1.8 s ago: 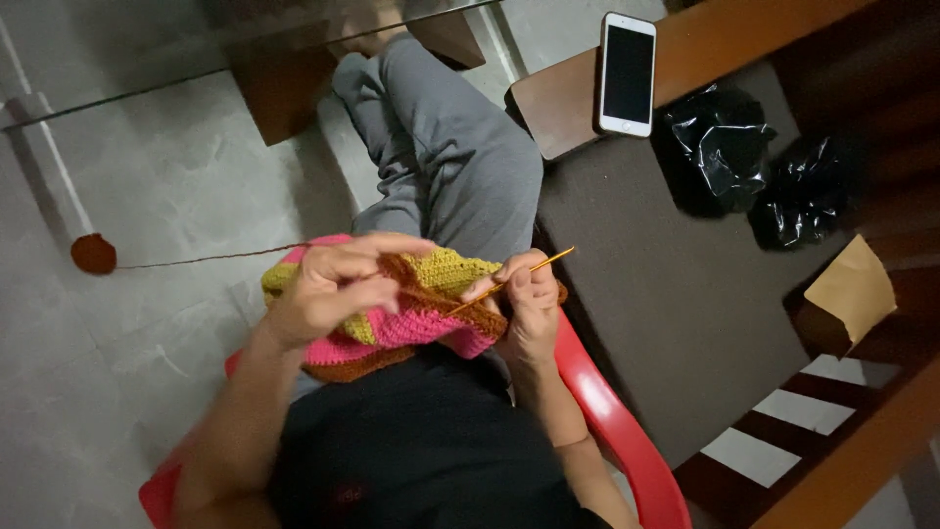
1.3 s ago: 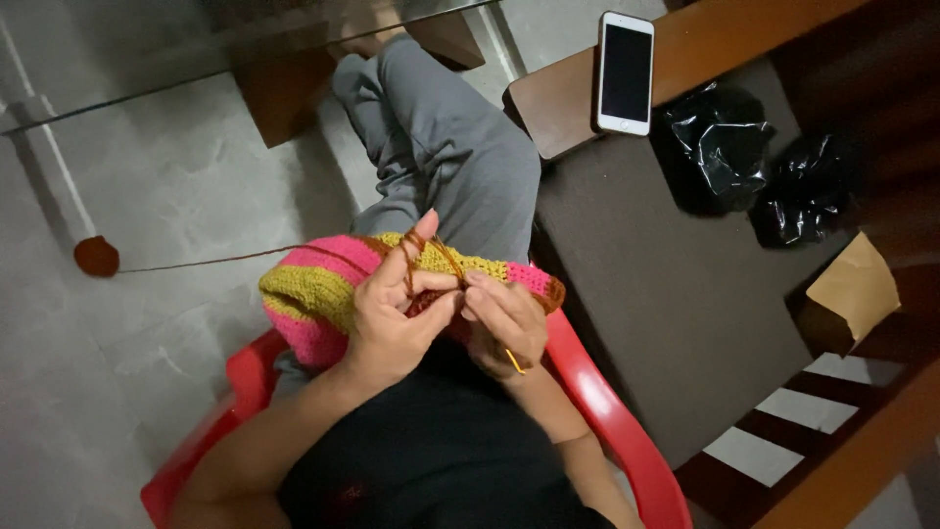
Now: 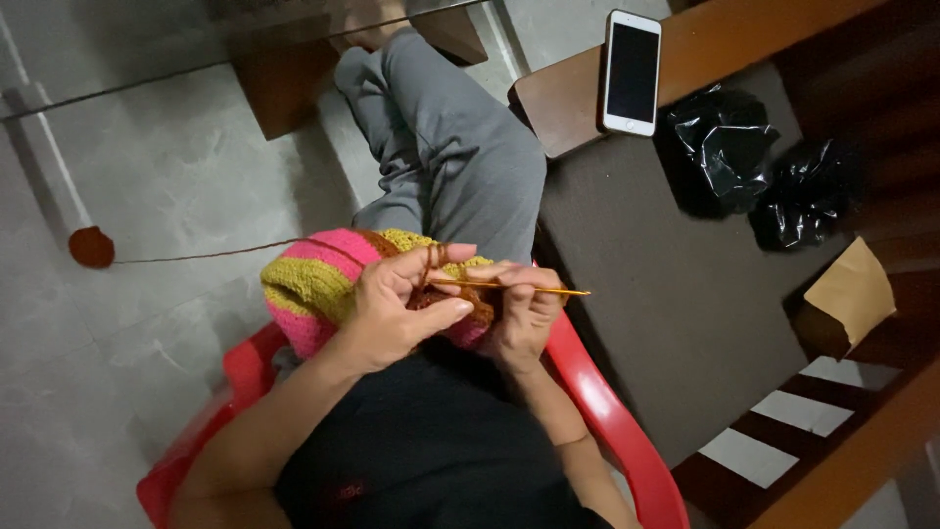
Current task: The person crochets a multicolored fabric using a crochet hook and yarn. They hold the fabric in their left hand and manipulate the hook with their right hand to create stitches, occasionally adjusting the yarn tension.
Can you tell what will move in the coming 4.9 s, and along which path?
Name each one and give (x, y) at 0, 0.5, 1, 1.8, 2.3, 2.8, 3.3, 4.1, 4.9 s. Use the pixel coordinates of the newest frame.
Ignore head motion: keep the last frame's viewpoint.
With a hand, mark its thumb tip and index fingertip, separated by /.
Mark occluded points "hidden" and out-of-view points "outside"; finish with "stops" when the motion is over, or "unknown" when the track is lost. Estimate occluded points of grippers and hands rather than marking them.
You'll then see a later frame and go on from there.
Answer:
pink, yellow and brown crocheted fabric: (367, 279) (405, 305) (430, 293) (436, 261) (437, 268) (440, 267) (434, 260) (435, 253) (434, 249)
orange crochet hook: (514, 288) (520, 278) (589, 213) (499, 304) (522, 274) (530, 298) (473, 305) (515, 277) (502, 318)
left hand: (478, 309)/(476, 246) (413, 278)/(384, 298) (467, 307)/(477, 203) (469, 296)/(449, 212) (437, 311)/(437, 243) (434, 303)/(434, 244) (444, 284)/(433, 223) (449, 305)/(443, 271) (457, 300)/(411, 201)
right hand: (530, 290)/(506, 282) (534, 262)/(515, 274) (573, 204)/(566, 223) (473, 300)/(477, 291) (548, 264)/(520, 262) (545, 298)/(519, 289) (453, 313)/(459, 305) (512, 273)/(496, 277) (487, 328)/(469, 299)

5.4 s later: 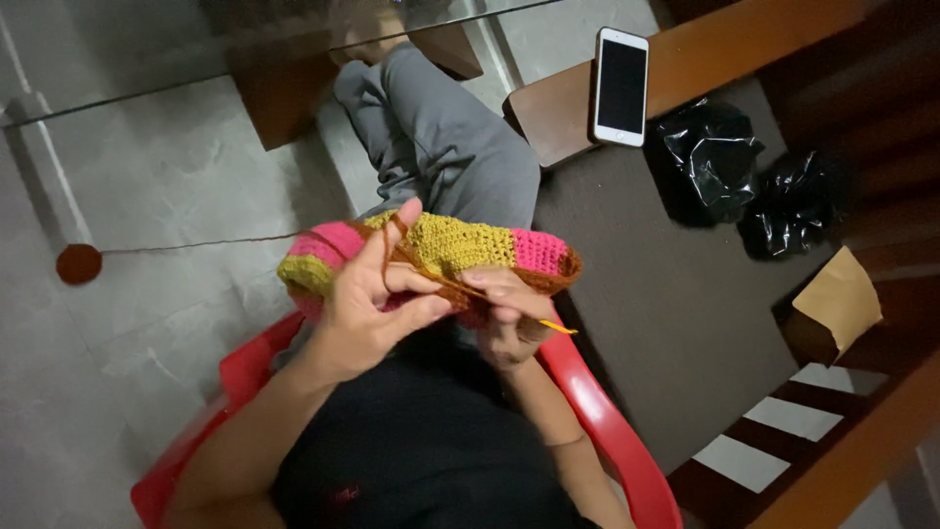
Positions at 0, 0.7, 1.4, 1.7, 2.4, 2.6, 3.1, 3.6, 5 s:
pink, yellow and brown crocheted fabric: (433, 256) (439, 255) (442, 258) (445, 265) (439, 266) (446, 261) (426, 285) (448, 280) (426, 297)
orange crochet hook: (496, 300) (494, 304) (520, 309) (536, 321) (530, 302) (522, 285) (522, 275) (521, 274) (545, 275)
left hand: (448, 299)/(439, 247) (453, 291)/(443, 248) (449, 291)/(436, 221) (440, 295)/(439, 238) (433, 311)/(427, 279) (449, 300)/(437, 264) (410, 262)/(398, 259) (444, 323)/(436, 194) (388, 286)/(389, 321)
right hand: (507, 317)/(487, 297) (476, 308)/(475, 285) (522, 310)/(502, 295) (540, 323)/(520, 305) (563, 309)/(536, 299) (552, 288)/(525, 281) (541, 260)/(520, 266) (546, 258)/(528, 264) (561, 257)/(544, 268)

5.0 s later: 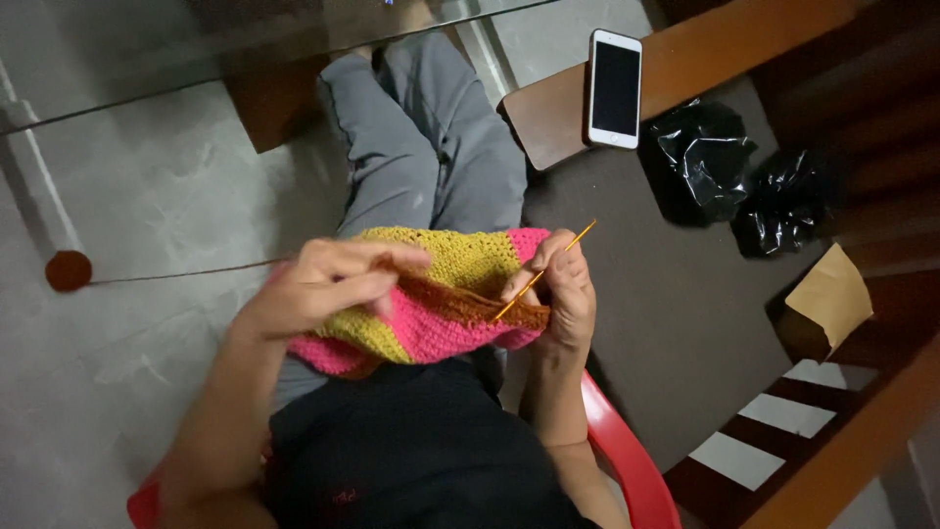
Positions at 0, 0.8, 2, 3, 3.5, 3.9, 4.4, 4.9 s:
pink, yellow and brown crocheted fabric: (426, 294) (389, 259) (378, 279) (367, 271) (348, 273) (357, 274) (373, 294) (357, 286)
orange crochet hook: (543, 270) (503, 275) (448, 332) (452, 274) (406, 290) (466, 291) (476, 299) (450, 296)
left hand: (388, 283)/(389, 318) (438, 301)/(358, 180) (407, 317)/(347, 203) (398, 298)/(347, 209) (366, 281)/(288, 203) (379, 296)/(316, 202) (382, 330)/(352, 222) (373, 322)/(312, 215)
right hand: (560, 252)/(543, 264) (475, 247)/(486, 232) (415, 328)/(425, 325) (477, 270)/(455, 269) (399, 310)/(379, 281) (481, 298)/(453, 287) (502, 294)/(485, 291) (475, 290)/(460, 281)

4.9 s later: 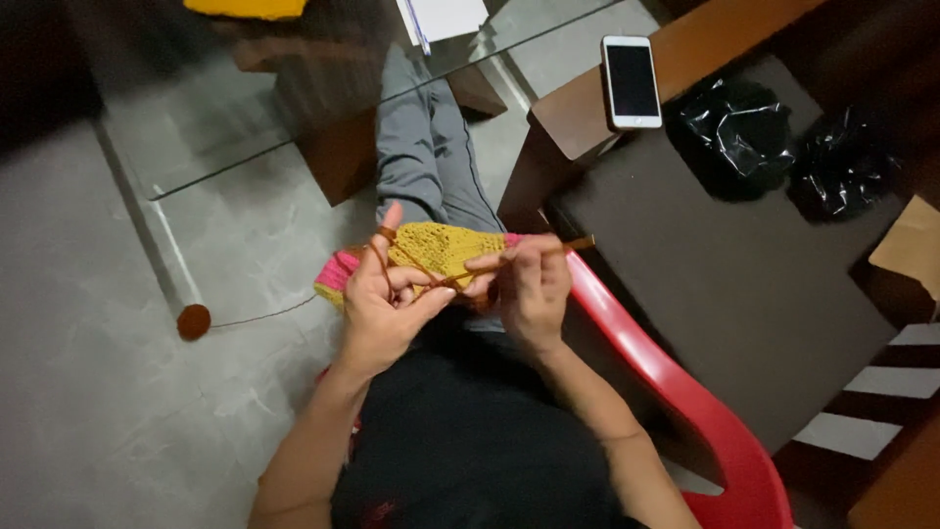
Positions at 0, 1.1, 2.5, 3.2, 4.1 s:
pink, yellow and brown crocheted fabric: (430, 260) (426, 266) (419, 283) stops
orange crochet hook: (511, 263) (498, 274) (515, 280) (517, 281) (487, 301)
left hand: (447, 290)/(389, 203) (465, 299)/(392, 224) (457, 333)/(427, 237) (461, 324)/(418, 233) (460, 305)/(391, 232)
right hand: (533, 252)/(518, 250) (523, 259)/(503, 262) (533, 269)/(515, 276) (539, 274)/(519, 276) (492, 303)/(476, 295)

